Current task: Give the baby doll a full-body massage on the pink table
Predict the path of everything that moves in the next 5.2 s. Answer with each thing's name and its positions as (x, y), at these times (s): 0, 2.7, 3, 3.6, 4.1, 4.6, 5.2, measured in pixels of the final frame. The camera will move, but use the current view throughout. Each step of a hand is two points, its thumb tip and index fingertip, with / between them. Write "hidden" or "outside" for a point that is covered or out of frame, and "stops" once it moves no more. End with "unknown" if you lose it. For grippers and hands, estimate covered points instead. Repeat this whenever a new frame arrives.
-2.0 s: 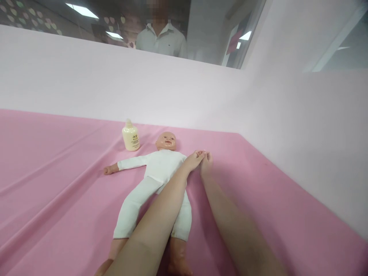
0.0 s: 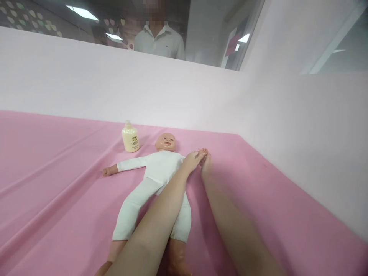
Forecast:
left hand: (203, 154)/(203, 159) (138, 157)/(136, 151) (150, 166)/(152, 169) (145, 165)/(150, 155) (142, 164)/(148, 154) (156, 175)/(148, 152) (156, 173)/(150, 153)
right hand: (208, 153)/(200, 150) (177, 151)/(174, 145) (142, 169)/(139, 160) (146, 167)/(141, 164) (142, 172)/(140, 162) (144, 171)/(141, 166) (151, 159)/(143, 169)

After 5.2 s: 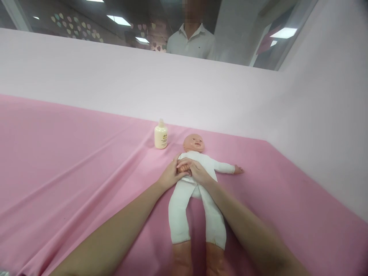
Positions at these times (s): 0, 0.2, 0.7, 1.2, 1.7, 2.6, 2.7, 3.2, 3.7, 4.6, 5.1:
left hand: (188, 173)/(181, 152) (186, 168)/(182, 153) (180, 165)/(182, 160) (174, 159)/(178, 162) (181, 169)/(189, 167) (178, 162)/(177, 158) (176, 160)/(176, 157) (149, 149)/(151, 155) (147, 152)/(147, 154) (212, 257)/(219, 211) (206, 243)/(214, 214)
right hand: (189, 159)/(178, 167) (179, 169)/(176, 162) (180, 168)/(179, 156) (178, 171)/(176, 160) (184, 171)/(178, 165) (182, 167)/(178, 162) (181, 169)/(176, 159) (178, 174)/(173, 177) outside (225, 240)/(205, 222) (206, 243)/(211, 221)

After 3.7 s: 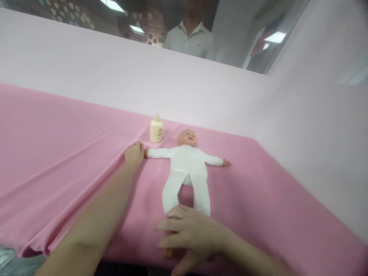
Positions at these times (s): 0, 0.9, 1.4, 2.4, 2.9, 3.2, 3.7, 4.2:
left hand: (142, 145)/(142, 147) (198, 226)/(205, 191) (193, 213)/(202, 193) (197, 202)/(197, 200) (193, 207)/(204, 193) (199, 224)/(208, 188) (194, 210)/(206, 193) (200, 214)/(202, 201)
right hand: (169, 271)/(165, 246) (208, 210)/(193, 199) (194, 215)/(198, 199) (188, 222)/(189, 210) (202, 193)/(199, 196) (201, 188)/(197, 189) (198, 193)/(196, 183) (203, 199)/(193, 181)

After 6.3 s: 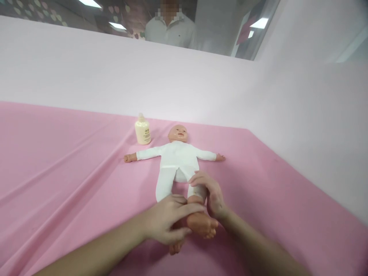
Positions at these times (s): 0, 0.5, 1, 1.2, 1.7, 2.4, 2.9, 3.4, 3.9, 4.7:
left hand: (189, 232)/(207, 212) (182, 218)/(189, 190) (184, 214)/(185, 207) (181, 208)/(185, 210) (188, 223)/(185, 218) (194, 221)/(195, 202) (187, 221)/(189, 188) (187, 236)/(192, 190) (173, 180)/(180, 175) (167, 183)/(174, 166)
right hand: (213, 196)/(192, 190) (202, 240)/(189, 199) (179, 225)/(189, 202) (176, 224)/(190, 207) (201, 232)/(194, 213) (199, 223)/(189, 198) (188, 215)/(190, 197) (181, 220)/(187, 208) (181, 239)/(187, 238) (176, 240)/(177, 248)

